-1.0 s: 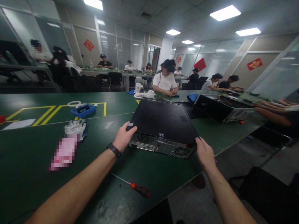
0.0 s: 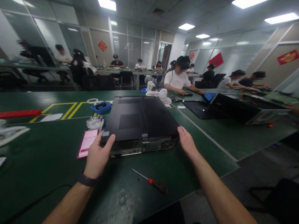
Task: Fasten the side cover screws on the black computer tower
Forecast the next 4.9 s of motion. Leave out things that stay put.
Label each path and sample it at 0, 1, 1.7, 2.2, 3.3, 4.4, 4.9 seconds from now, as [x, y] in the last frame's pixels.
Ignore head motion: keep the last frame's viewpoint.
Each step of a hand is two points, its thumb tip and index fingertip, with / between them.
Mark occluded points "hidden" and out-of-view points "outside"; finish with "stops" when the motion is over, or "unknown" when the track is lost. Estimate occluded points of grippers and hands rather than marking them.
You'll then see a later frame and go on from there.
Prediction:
orange and black screwdriver: [151, 181] [151, 181] [151, 181] [151, 181] [153, 171] [155, 166] [155, 166]
left hand: [115, 135]/[110, 130] [114, 136]/[108, 131] [114, 135]/[108, 130] [118, 132]/[111, 128] [130, 155]/[127, 147] [140, 178]/[136, 180] [137, 162]/[136, 165]
right hand: [178, 126]/[175, 124] [161, 137]/[166, 125] [166, 135]/[182, 124] [167, 130]/[179, 120] [155, 174]/[155, 173] [157, 169]/[156, 168] [158, 169]/[156, 167]

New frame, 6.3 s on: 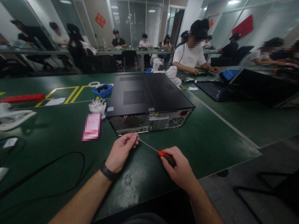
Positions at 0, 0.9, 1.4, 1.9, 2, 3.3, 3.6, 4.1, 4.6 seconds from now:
orange and black screwdriver: [161, 154] [161, 153] [162, 153] [168, 152] [168, 149] [164, 142] stops
small dark screw: [138, 138] [139, 138] [140, 138] [146, 129] [148, 125] [148, 117] [148, 117] stops
left hand: [137, 136]/[138, 136] [139, 137]/[138, 137] [139, 136]/[139, 136] [148, 128]/[148, 128] [150, 123]/[150, 124] [150, 114]/[149, 117] [150, 114]/[150, 117] [137, 115]/[135, 116] [116, 106]/[109, 101]
right hand: [163, 157]/[161, 154] [163, 157]/[161, 152] [165, 157]/[163, 151] [168, 155]/[167, 150] [170, 153]/[170, 148] [166, 148]/[165, 143] stops

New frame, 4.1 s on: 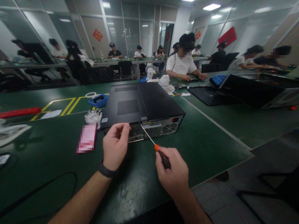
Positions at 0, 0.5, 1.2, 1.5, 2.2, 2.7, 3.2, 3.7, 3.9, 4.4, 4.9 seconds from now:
orange and black screwdriver: [157, 147] [157, 147] [154, 148] [155, 148] [156, 148] [155, 148] [156, 148] [155, 148] [155, 147] [156, 149] [184, 112]
left hand: [129, 125]/[128, 126] [109, 117]/[103, 112] stops
right hand: [159, 154]/[157, 149] [159, 153]/[158, 149] [156, 154]/[153, 149] [157, 154]/[156, 149] [157, 153]/[157, 148] [158, 153]/[157, 149] [158, 153]/[157, 149] [158, 153]/[157, 149] [157, 153]/[157, 148] [157, 155]/[158, 148] [179, 115]/[181, 118]

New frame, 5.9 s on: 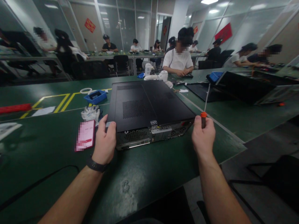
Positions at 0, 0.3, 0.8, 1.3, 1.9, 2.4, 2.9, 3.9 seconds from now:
black computer tower: [149, 112] [150, 111] [153, 108] stops
orange and black screwdriver: [204, 115] [202, 112] [201, 113] [198, 132] [181, 142] [177, 141] [172, 144] [172, 143]
left hand: [114, 121]/[109, 114] [117, 118]/[112, 112] [120, 114]/[116, 108] [138, 120]/[135, 109] [152, 124]/[151, 118] stops
right hand: [198, 117]/[197, 123] [196, 113]/[196, 119] [196, 115]/[196, 119] [200, 139]/[205, 136] [186, 151]/[189, 147] [181, 149]/[183, 146] [175, 153]/[175, 154] [176, 155]/[177, 151]

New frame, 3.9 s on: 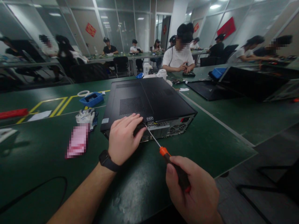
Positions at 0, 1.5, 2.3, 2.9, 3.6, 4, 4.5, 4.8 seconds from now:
right hand: [168, 166]/[169, 162] [172, 167]/[170, 163] [169, 173]/[170, 168] [172, 169]/[171, 166] [170, 172]/[171, 163] [170, 173]/[171, 164] [169, 171]/[169, 164] [171, 172]/[172, 162]

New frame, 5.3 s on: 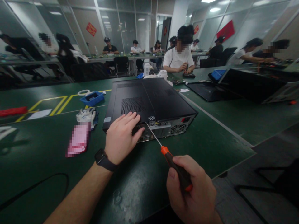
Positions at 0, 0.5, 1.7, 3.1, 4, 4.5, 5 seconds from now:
right hand: [172, 170]/[173, 162] [174, 169]/[172, 160] [174, 168]/[171, 165] [169, 172]/[168, 160] [166, 169]/[166, 161] [168, 169]/[168, 161] [170, 170]/[171, 162]

